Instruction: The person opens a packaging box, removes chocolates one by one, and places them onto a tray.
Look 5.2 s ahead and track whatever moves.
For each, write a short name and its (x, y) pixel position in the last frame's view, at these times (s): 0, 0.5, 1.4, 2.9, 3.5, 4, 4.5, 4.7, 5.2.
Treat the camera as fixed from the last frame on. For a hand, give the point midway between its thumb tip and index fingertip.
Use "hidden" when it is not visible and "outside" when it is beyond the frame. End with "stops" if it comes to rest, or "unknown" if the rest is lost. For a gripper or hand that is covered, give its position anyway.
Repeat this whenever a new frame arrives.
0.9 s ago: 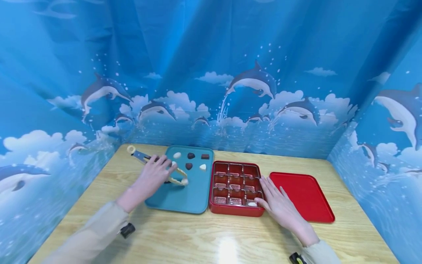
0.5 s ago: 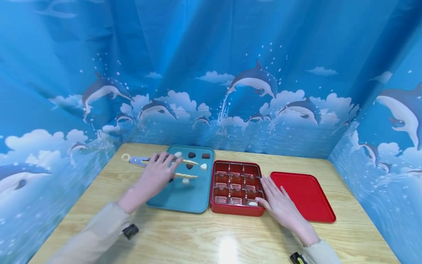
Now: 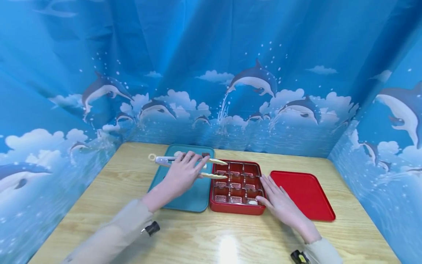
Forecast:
cream and blue-gray tongs: (190, 164) (220, 170) (242, 171) (255, 173) (252, 173) (256, 176) (237, 172) (229, 168) (193, 155)
white chocolate piece: (253, 202) (253, 202) (253, 202) hidden hidden hidden (256, 195) (255, 191) (227, 169)
left hand: (207, 167) (235, 175) (254, 180) (263, 189) (260, 188) (262, 192) (248, 179) (241, 176) (211, 162)

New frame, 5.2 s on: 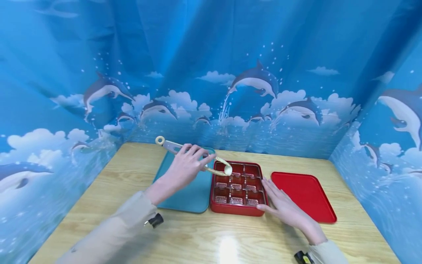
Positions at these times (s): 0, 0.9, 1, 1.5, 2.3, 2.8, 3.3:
cream and blue-gray tongs: (194, 155) (181, 164) (181, 164) (173, 166) (145, 172) (130, 178) (130, 180)
white chocolate piece: (228, 170) (201, 181) stops
left hand: (212, 162) (191, 168) (192, 169) (187, 172) (157, 162) (136, 172) (137, 177)

